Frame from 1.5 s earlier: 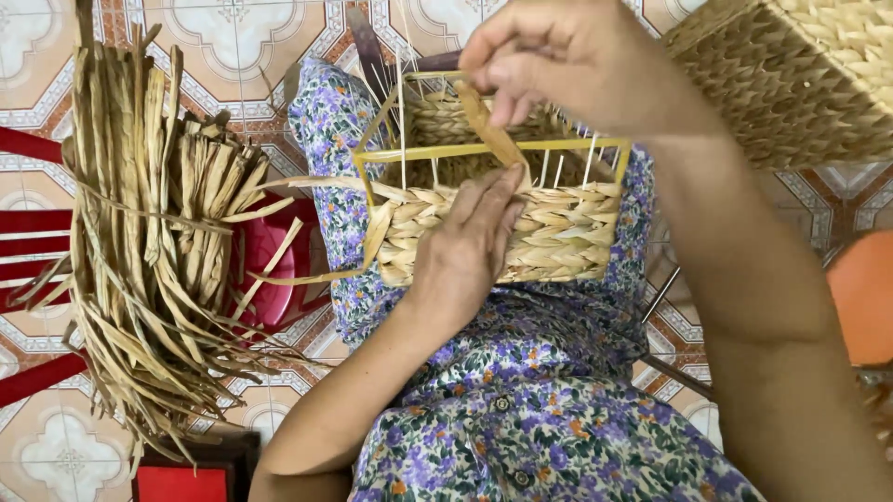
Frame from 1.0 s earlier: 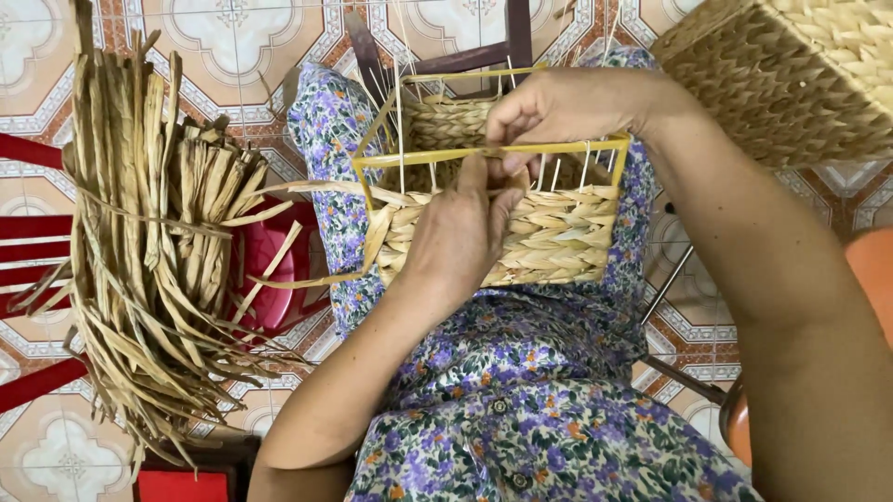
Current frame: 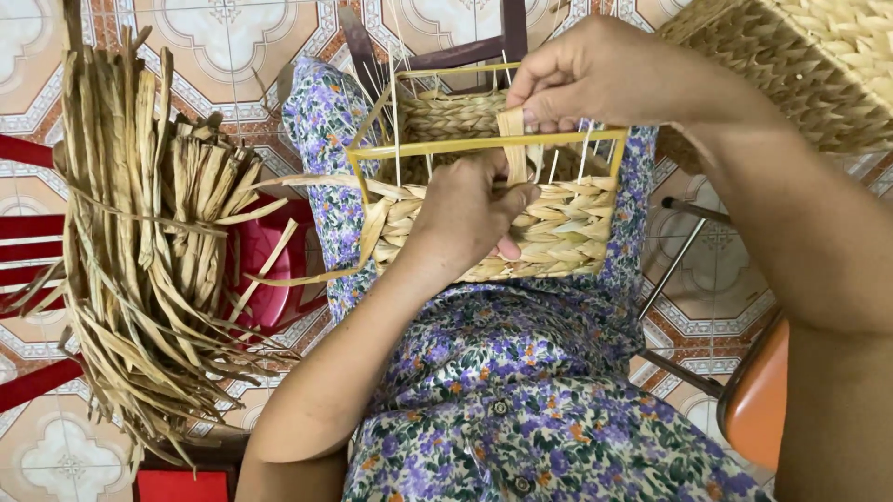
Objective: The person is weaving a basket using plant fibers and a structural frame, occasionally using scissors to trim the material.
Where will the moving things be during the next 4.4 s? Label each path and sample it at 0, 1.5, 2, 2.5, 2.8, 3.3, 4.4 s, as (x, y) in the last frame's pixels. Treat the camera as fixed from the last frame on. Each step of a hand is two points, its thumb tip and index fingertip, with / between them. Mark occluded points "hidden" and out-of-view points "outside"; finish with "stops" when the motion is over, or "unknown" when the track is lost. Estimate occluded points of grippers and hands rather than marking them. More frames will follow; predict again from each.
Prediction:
left hand: (533, 190)/(525, 188) (524, 174)/(514, 200) (522, 188)/(521, 187) (500, 213)/(515, 186) (516, 211)/(527, 165) (532, 180)/(538, 164) (537, 191)/(543, 183)
right hand: (525, 113)/(517, 108) (551, 205)/(556, 196) (575, 285)/(581, 285) (531, 99)/(525, 98) (573, 135)/(561, 130) (565, 219)/(575, 192) (557, 187)/(566, 165)

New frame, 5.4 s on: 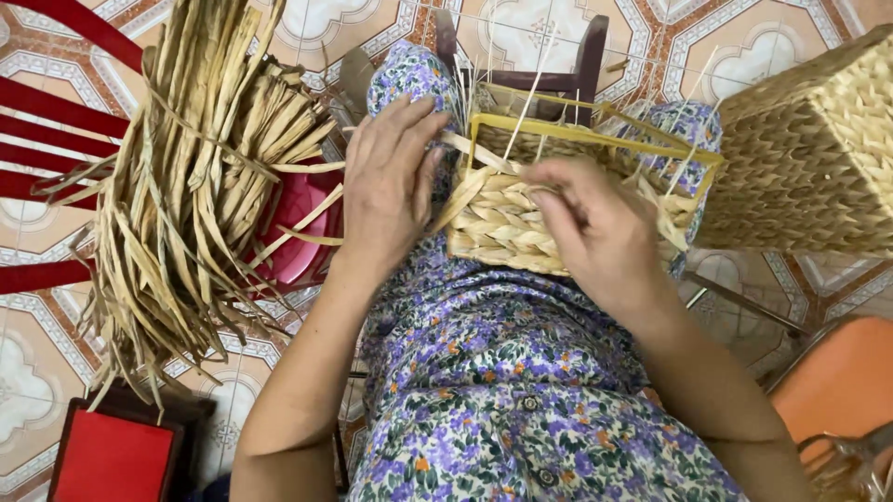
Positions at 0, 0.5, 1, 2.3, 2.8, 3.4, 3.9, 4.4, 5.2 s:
partly woven basket with yellow frame: (572, 195) (568, 194) (565, 178) (573, 178) (572, 179) (565, 179) (578, 191) stops
long dried fiber strand: hidden hidden hidden hidden hidden hidden (80, 161) (263, 220) (260, 180)
left hand: (434, 147)/(435, 118) (435, 169)/(434, 164) (230, 104)/(233, 97) (244, 81)/(234, 80) (234, 61)/(218, 55) unknown
right hand: (537, 192)/(537, 174) (482, 161)/(485, 150) (526, 171)/(522, 145) (516, 177)/(508, 167) (513, 177)/(507, 168) (512, 173)/(505, 161) (490, 160)/(494, 136) (490, 152)/(501, 139) (495, 151)/(495, 139)

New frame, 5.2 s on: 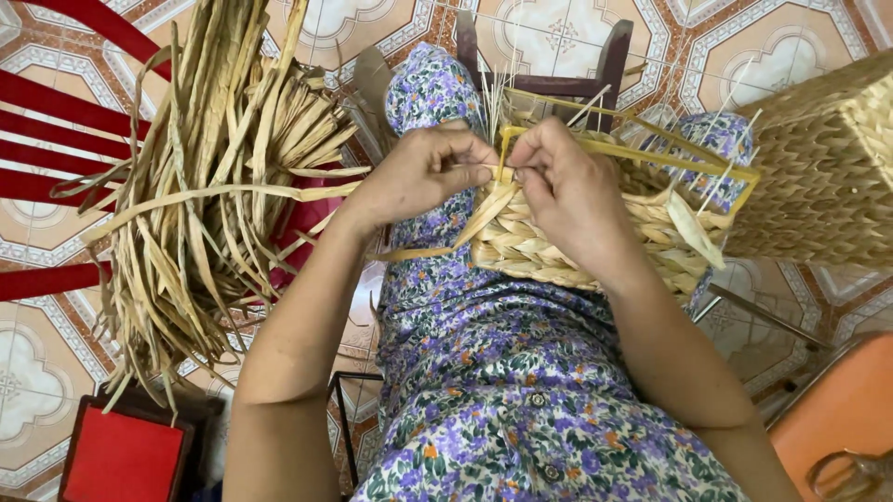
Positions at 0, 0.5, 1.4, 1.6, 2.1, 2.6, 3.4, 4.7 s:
partly woven basket with yellow frame: (607, 206) (603, 204) (644, 207) (614, 181) (573, 185) (560, 175) (565, 173) (554, 182)
long dried fiber strand: (286, 192) (299, 169) (289, 208) (485, 183) (542, 234) (535, 230) (557, 214) (616, 185)
left hand: (491, 179)/(494, 172) (484, 219)/(463, 212) (490, 174)/(502, 167) (449, 113)/(453, 92) (463, 136)/(450, 111) (435, 141)/(416, 48) (399, 180)/(405, 140) (606, 199)/(609, 177)
right hand: (523, 166)/(525, 155) (520, 175)/(516, 162) (542, 157)/(550, 154) (724, 149)/(756, 143) (725, 199)/(728, 184) (699, 195)/(708, 178) (704, 184)/(708, 171) (699, 192)/(696, 176)

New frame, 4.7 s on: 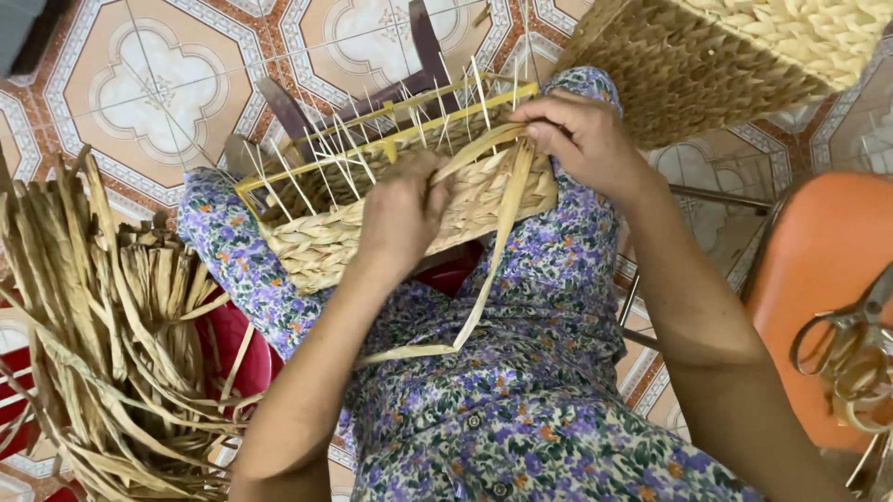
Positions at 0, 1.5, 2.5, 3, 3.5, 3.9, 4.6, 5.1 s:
long dried fiber strand: (453, 165) (335, 239) (294, 238) (286, 253) (311, 256) (361, 207) (422, 186) (239, 137)
left hand: (449, 184)/(443, 161) (435, 165)/(435, 165) (484, 173)/(473, 150) (499, 171)/(492, 171) (453, 188)/(432, 172) (358, 215)/(339, 197) (407, 219)/(421, 208) (456, 198)/(446, 182)
right hand: (530, 126)/(520, 112) (517, 127)/(511, 119) (493, 137)/(499, 128) (501, 128)/(495, 127) (496, 135)/(491, 130) (489, 130)/(493, 124) (487, 168)/(469, 137) (471, 147)/(472, 135)

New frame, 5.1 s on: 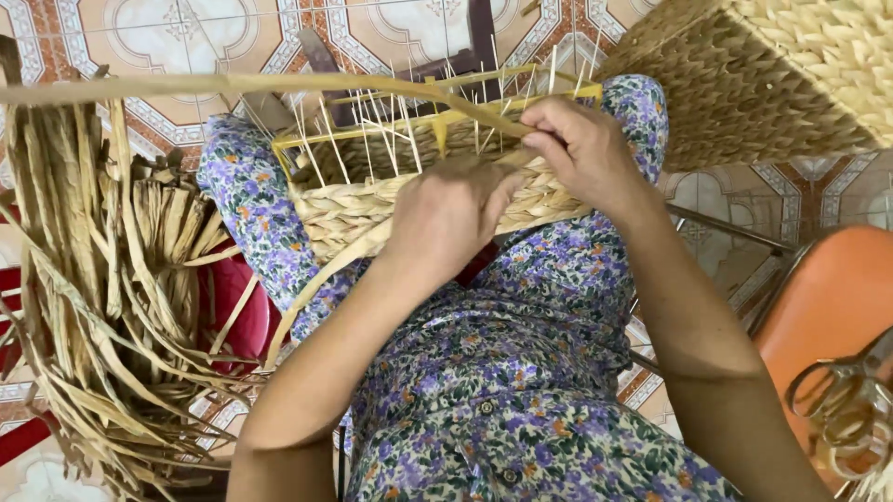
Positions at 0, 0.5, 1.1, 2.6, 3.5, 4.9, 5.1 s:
long dried fiber strand: (293, 84) (665, 76) (299, 167) (281, 215) (325, 243) (340, 241) (452, 184)
left hand: (511, 185)/(502, 167) (529, 173)/(527, 162) (445, 161)/(435, 155) (506, 178)/(493, 153) (474, 127)/(465, 110) (471, 167)/(456, 141) (449, 170)/(435, 163)
right hand: (525, 137)/(529, 125) (532, 130)/(534, 127) (520, 130)/(526, 128) (509, 137)/(514, 128) (522, 131)/(521, 122) (508, 138)/(508, 131) (508, 136)/(516, 132)

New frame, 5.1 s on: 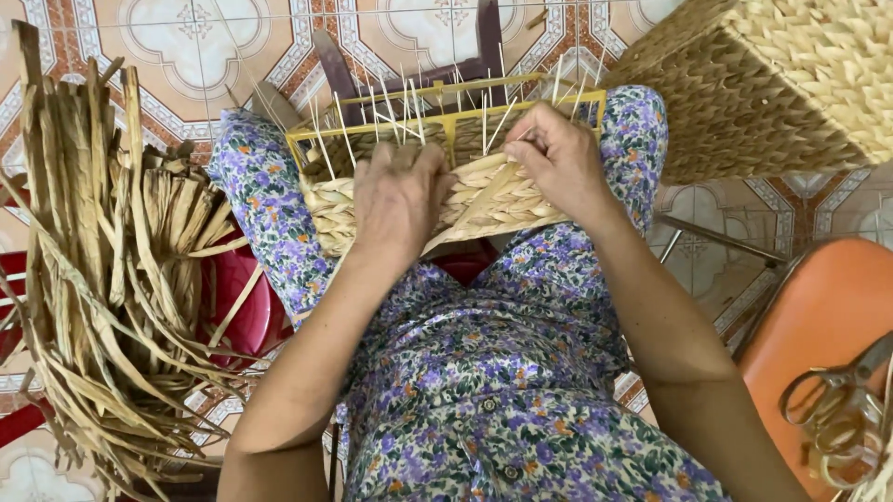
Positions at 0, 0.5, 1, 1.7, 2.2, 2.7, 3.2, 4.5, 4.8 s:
long dried fiber strand: (453, 188) (339, 269) (372, 86) (320, 204) (314, 210) (252, 190) (340, 269) (395, 287) (646, 150)
left hand: (451, 174)/(438, 167) (467, 183)/(459, 180) (474, 161)/(458, 159) (463, 172)/(442, 148) (454, 205)/(440, 172) (440, 193)/(429, 165) (447, 197)/(444, 186) (413, 149)/(409, 156) (406, 167)/(391, 173)
right hand: (510, 144)/(517, 141) (530, 129)/(529, 133) (495, 150)/(493, 141) (492, 155)/(479, 148) (514, 123)/(513, 120) (465, 166)/(470, 153) (471, 144)/(476, 135) (465, 145)/(463, 106) (483, 123)/(488, 126)

